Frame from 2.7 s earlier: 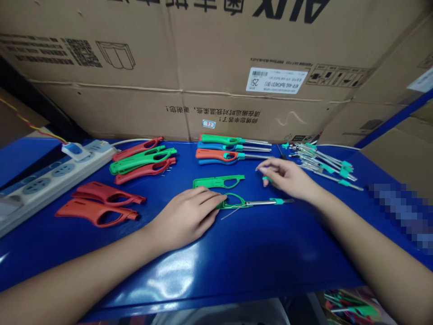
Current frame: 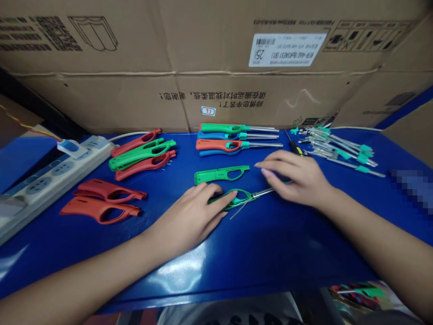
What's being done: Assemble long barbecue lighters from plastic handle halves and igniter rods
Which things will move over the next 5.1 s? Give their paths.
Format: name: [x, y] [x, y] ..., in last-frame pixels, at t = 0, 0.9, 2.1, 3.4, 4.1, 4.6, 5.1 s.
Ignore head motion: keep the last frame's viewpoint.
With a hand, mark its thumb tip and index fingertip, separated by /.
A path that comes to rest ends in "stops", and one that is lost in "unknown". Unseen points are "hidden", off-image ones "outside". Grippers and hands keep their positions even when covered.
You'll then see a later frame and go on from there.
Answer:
translucent fuel tank: hidden hidden [218, 204] [219, 195] [221, 197] stops
left hand: [225, 213]/[237, 195] [222, 212]/[224, 201] [231, 207]/[239, 202] [226, 196]/[227, 199] [228, 199]/[230, 203] [233, 201]/[237, 201] [233, 200]/[235, 203]
right hand: [267, 172]/[258, 169] [324, 153]/[321, 153] [244, 199]/[233, 192] [239, 195]/[240, 198] [239, 193]/[239, 198] [239, 193]/[239, 200] [238, 192]/[242, 195]

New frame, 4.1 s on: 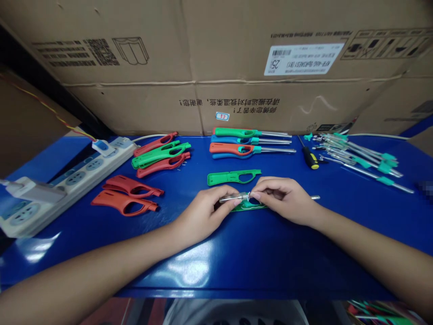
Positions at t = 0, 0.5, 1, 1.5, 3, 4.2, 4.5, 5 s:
translucent fuel tank: [233, 198] [233, 201] [235, 199] [235, 202] [223, 205] [230, 209] [232, 207] [228, 208]
left hand: [241, 200]/[242, 204] [245, 203]/[249, 203] [245, 202]/[247, 205] [246, 203]/[247, 208] [232, 208]/[232, 205] [227, 203]/[231, 207] [230, 216]/[230, 213] [229, 212]/[229, 212]
right hand: [252, 195]/[251, 200] [252, 196]/[251, 202] [251, 194]/[254, 197] [248, 200]/[254, 201] [261, 173]/[257, 187] [257, 216]/[241, 208] [258, 218]/[241, 210] [261, 204]/[253, 200]

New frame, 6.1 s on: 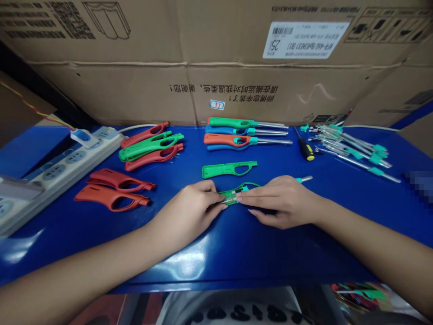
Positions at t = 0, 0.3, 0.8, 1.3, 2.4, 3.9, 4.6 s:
left hand: [225, 206]/[229, 205] [221, 205]/[222, 209] [220, 204]/[219, 206] [229, 209]/[226, 195] [225, 203]/[245, 195] [227, 200]/[243, 195] [228, 197]/[238, 188]
right hand: [253, 211]/[239, 204] [251, 215]/[236, 205] [251, 215]/[233, 200] [260, 191]/[253, 187] [255, 190]/[251, 194] [255, 203]/[247, 200] [263, 174]/[246, 168]

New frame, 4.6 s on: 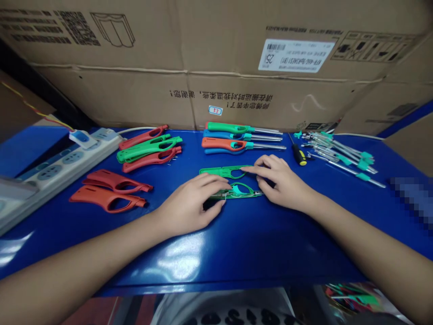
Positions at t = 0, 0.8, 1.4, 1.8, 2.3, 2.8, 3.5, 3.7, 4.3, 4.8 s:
green lighter body with metal rod: [234, 191] [234, 194] [231, 193] [231, 193] [231, 192] [231, 193] [232, 185] [230, 177] [229, 190] [226, 175]
green handle cover half: [225, 172] [235, 184] [231, 189] [231, 189] [231, 190] [231, 190] [232, 183] [230, 176] [229, 189] [225, 174]
left hand: [224, 199]/[234, 191] [219, 194]/[227, 180] [219, 198]/[223, 190] [218, 200]/[222, 190] [219, 199]/[221, 189] [218, 200]/[220, 188] [221, 191]/[222, 183] [223, 180]/[216, 190] [230, 194]/[228, 193] [215, 185]/[221, 172]
right hand: [258, 178]/[242, 171] [246, 188]/[242, 178] [245, 197]/[247, 187] [248, 198]/[257, 191] [249, 198]/[257, 192] [252, 197]/[260, 194] [254, 187]/[255, 179] [257, 181]/[256, 163] [252, 194]/[247, 195] [263, 171]/[263, 157]

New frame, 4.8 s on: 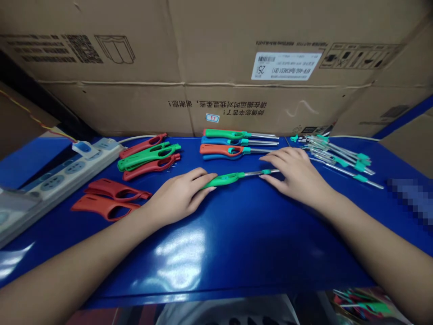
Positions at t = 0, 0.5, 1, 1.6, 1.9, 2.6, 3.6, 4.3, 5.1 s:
green lighter body with metal rod: [223, 181] [222, 186] [223, 194] [226, 204] [227, 197] [240, 205] [235, 206] stops
green handle cover half: [223, 180] [222, 185] [223, 193] [225, 203] [227, 196] [240, 203] [235, 204] stops
black and yellow screwdriver: [294, 158] [294, 158] [294, 158] [294, 158] [294, 158] [301, 150] [188, 158] [190, 158] [252, 155]
red plastic handle shell: [152, 167] [152, 167] [152, 167] [152, 167] [152, 167] [152, 167] [160, 160] [157, 158] [144, 166]
left hand: [213, 190]/[219, 178] [215, 193]/[221, 184] [224, 201]/[220, 205] [221, 212]/[226, 203] [221, 207]/[227, 195] [218, 212]/[226, 202] [152, 166]/[156, 154] [151, 165]/[158, 154] [211, 178]/[211, 171]
right hand: [261, 176]/[260, 161] [261, 181]/[258, 177] [255, 195]/[249, 192] [252, 201]/[247, 199] [251, 198]/[250, 196] [295, 151]/[296, 144] [194, 153]/[196, 154] [191, 159]/[192, 154] [263, 146]/[253, 151]

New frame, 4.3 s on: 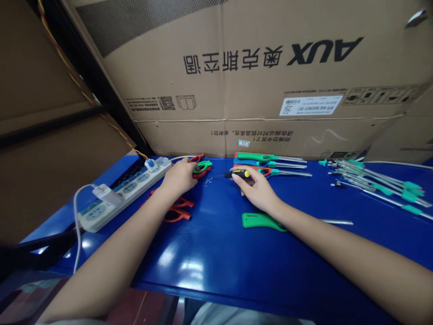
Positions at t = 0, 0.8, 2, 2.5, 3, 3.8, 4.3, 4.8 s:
green lighter body with metal rod: [264, 221] [264, 221] [264, 221] [270, 220] [271, 220] [274, 227] stops
green handle cover half: [263, 220] [263, 220] [263, 220] [269, 219] [270, 219] [273, 226] stops
black and yellow screwdriver: [237, 174] [290, 175] [304, 182] [312, 186] [308, 185] [294, 189] [290, 192] [286, 198]
small metal screw: hidden [240, 182] [252, 203] [267, 218] [268, 218] [264, 219] stops
red plastic handle shell: [201, 173] [193, 179] stops
left hand: [195, 179]/[199, 170] [249, 192]/[247, 186] [255, 209]/[258, 206] [269, 240]/[271, 219] [265, 230]/[268, 227] [264, 235]/[269, 221] [266, 236]/[271, 223] [266, 236]/[269, 226]
right hand: [232, 175]/[231, 171] [296, 168]/[286, 171] [304, 176]/[298, 179] [304, 182]/[299, 171] [296, 193]/[305, 156] [278, 198]/[290, 166] [273, 205]/[285, 171] [270, 214]/[279, 178]

